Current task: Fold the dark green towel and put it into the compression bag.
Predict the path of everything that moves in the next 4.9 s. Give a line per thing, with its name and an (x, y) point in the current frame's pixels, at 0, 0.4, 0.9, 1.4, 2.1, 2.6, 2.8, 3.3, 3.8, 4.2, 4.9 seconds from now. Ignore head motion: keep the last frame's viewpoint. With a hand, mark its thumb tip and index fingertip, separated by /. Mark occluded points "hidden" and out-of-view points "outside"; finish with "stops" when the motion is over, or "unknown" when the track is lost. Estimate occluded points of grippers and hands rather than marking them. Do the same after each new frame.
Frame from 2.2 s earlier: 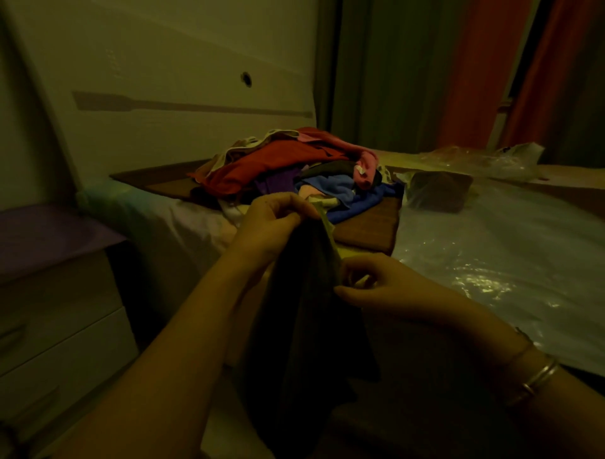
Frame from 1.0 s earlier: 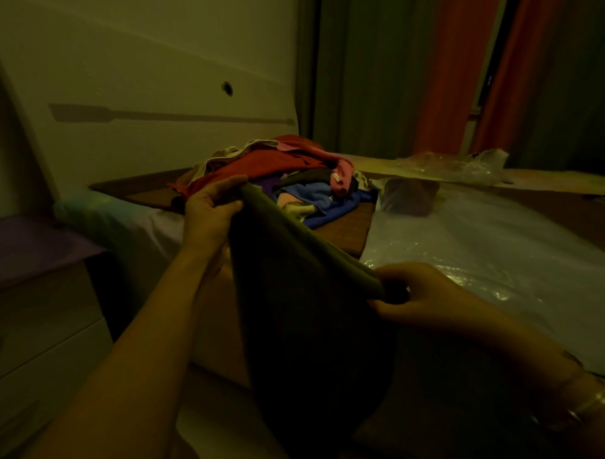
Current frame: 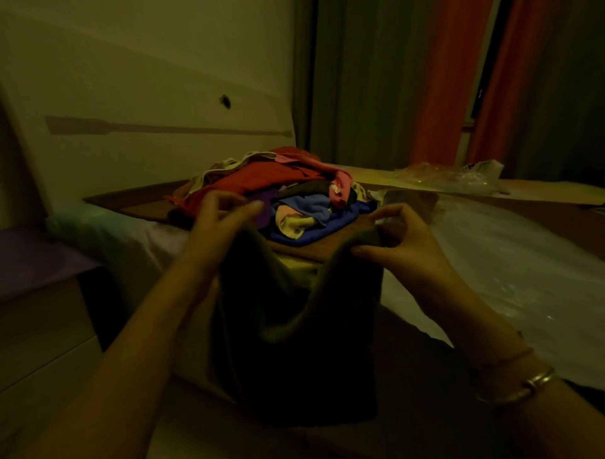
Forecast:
dark green towel: (301, 350) (297, 351) (274, 328) (287, 326) (301, 358) (277, 349) (270, 353) (275, 349) (295, 355) (272, 337) (294, 323)
left hand: (257, 201)/(250, 198) (313, 251)/(310, 255) (265, 225)/(262, 227) (207, 218)/(203, 217) (225, 226)/(218, 224) (211, 249)/(216, 246) (224, 247)/(221, 250) (245, 243)/(240, 249) (304, 239)/(308, 254) (270, 239)/(266, 224) (260, 210)/(246, 194)
right hand: (352, 248)/(365, 216) (305, 259)/(319, 228) (296, 311)/(297, 297) (343, 316)/(346, 295) (365, 286)/(338, 289) (316, 250)/(313, 249) (317, 264)/(301, 255) (290, 280)/(291, 283) (310, 254)/(319, 272) (318, 291)/(335, 304) (335, 232)/(351, 224)

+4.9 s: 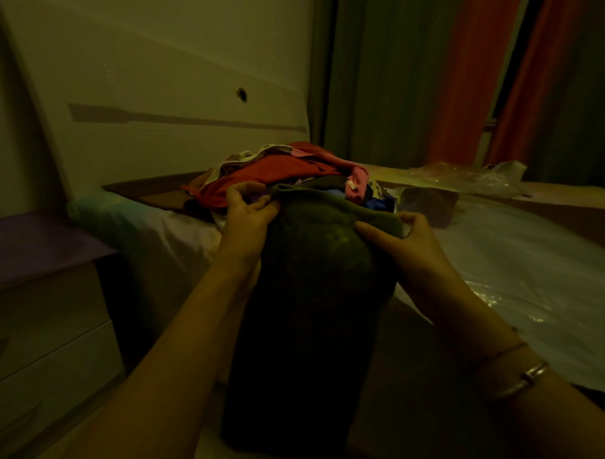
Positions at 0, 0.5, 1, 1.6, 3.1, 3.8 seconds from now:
dark green towel: (312, 317) (293, 305) (324, 306) (335, 309) outside (535, 325)
clear plastic compression bag: (506, 274) (506, 274) (506, 274) (506, 274) (591, 245) outside
left hand: (281, 200)/(267, 183) (238, 201)/(223, 205) (290, 235)/(277, 223) (315, 273)/(320, 241) (518, 287)/(512, 270) (526, 245)/(532, 251)
right hand: (359, 225)/(374, 218) (325, 251)/(313, 248) (358, 239)/(349, 234) (369, 296)/(370, 264) outside (569, 264)/(563, 266)

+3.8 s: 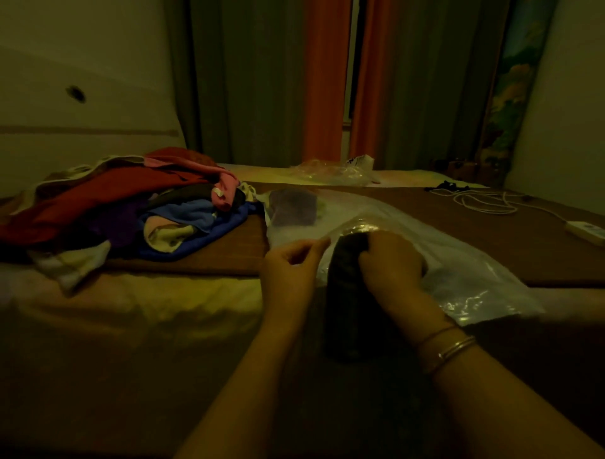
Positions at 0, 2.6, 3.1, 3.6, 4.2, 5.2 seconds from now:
dark green towel: (354, 298) (297, 215) (294, 216) (312, 207) (308, 200) (308, 200)
clear plastic compression bag: (402, 241) (324, 227) (329, 235) (323, 232) (365, 257) (332, 261)
left hand: (329, 237)/(334, 241) (266, 233)/(268, 240) (257, 226)/(259, 233) (258, 211)/(261, 225) (259, 257)/(257, 268) (41, 301)/(51, 293)
right hand: (368, 244)/(366, 246) (258, 206)/(270, 190) (259, 239)/(257, 209) (275, 217)/(282, 196) (288, 295)/(294, 298) (140, 269)/(146, 271)

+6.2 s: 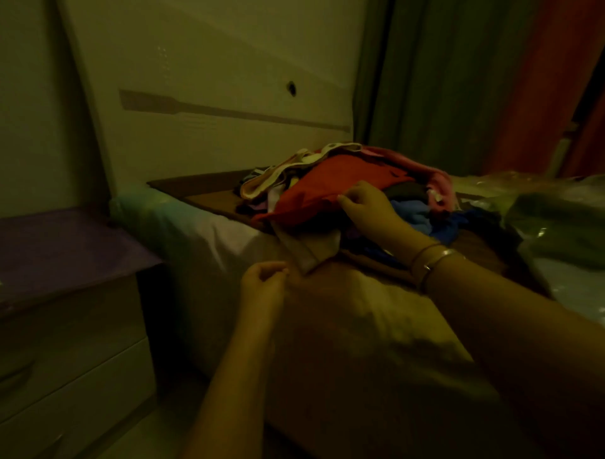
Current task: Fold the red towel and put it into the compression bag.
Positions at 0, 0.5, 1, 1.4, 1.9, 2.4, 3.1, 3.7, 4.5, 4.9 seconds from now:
red towel: (331, 187) (412, 247) (451, 299) (459, 317) (453, 373) (496, 377) (486, 417) (453, 336) (441, 370) (470, 403)
left hand: (284, 271)/(285, 261) (431, 280)/(442, 269) (533, 249)/(526, 240) (469, 290)/(478, 275) (528, 339)/(538, 290) (415, 334)/(433, 325) (482, 312)/(488, 325) (423, 339)/(432, 344) (512, 256)/(485, 261) (583, 308)/(537, 291)
right hand: (337, 195)/(355, 209) (504, 277)/(531, 275) outside outside (576, 323)/(573, 334) outside (594, 383)/(584, 393) outside outside outside

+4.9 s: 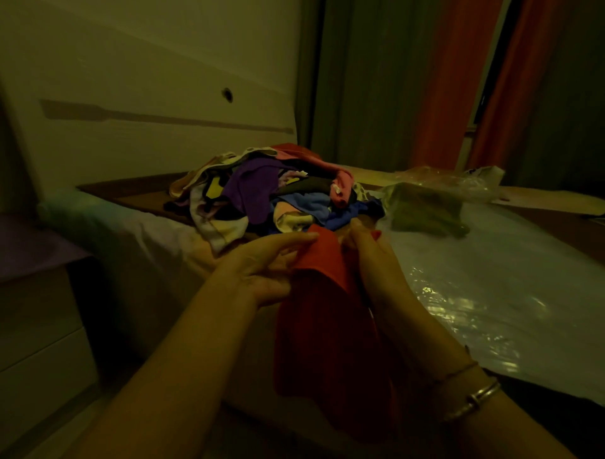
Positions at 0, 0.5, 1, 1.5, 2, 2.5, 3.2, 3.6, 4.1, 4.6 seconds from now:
red towel: (329, 331) (301, 340) (295, 341) (305, 335) (259, 330) (268, 328) (291, 310) (282, 310) (281, 321) (302, 328)
left hand: (325, 242)/(328, 240) (303, 235)/(304, 232) (302, 239)/(305, 233) (306, 225)/(319, 226) (249, 211)/(257, 207) (206, 207)/(216, 203) (194, 206)/(202, 203) (235, 223)/(233, 215) (272, 236)/(278, 222) (302, 241)/(306, 226)
right hand: (348, 220)/(346, 251) (320, 269)/(309, 254) (318, 230)/(314, 237) (314, 217)/(313, 226) (299, 269)/(300, 281) (332, 309)/(336, 295) (340, 263)/(373, 275) (344, 260)/(336, 248) (312, 262)/(297, 252) (305, 230)/(315, 239)

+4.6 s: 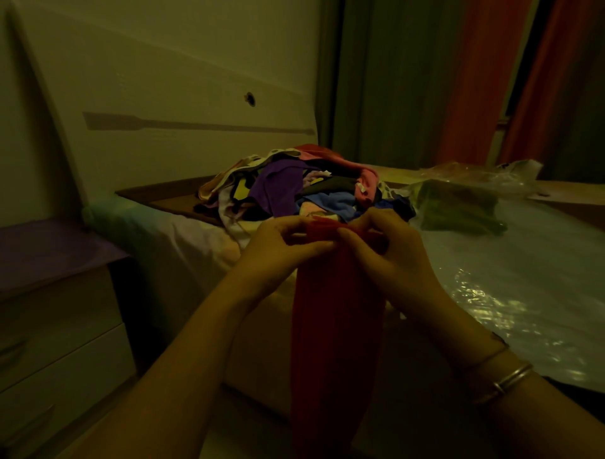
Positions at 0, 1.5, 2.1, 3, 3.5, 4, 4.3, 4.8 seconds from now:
red towel: (336, 326) (333, 292) (335, 304) (344, 263) (493, 274) (574, 324) (529, 317) (495, 284)
clear plastic compression bag: (512, 279) (512, 279) (512, 279) (512, 279) (512, 279) (512, 279) outside outside
left hand: (334, 239)/(338, 224) (300, 204)/(291, 190) (314, 245)/(305, 229) (325, 231)/(323, 214) (464, 261)/(447, 215) (495, 263)/(512, 261) (488, 226)/(489, 226) (486, 247)/(493, 242)
right hand: (337, 228)/(347, 237) (350, 266)/(341, 239) (385, 230)/(371, 239) (366, 249)/(377, 233) (525, 245)/(533, 223) outside (556, 286)/(555, 256) (520, 251)/(519, 229)

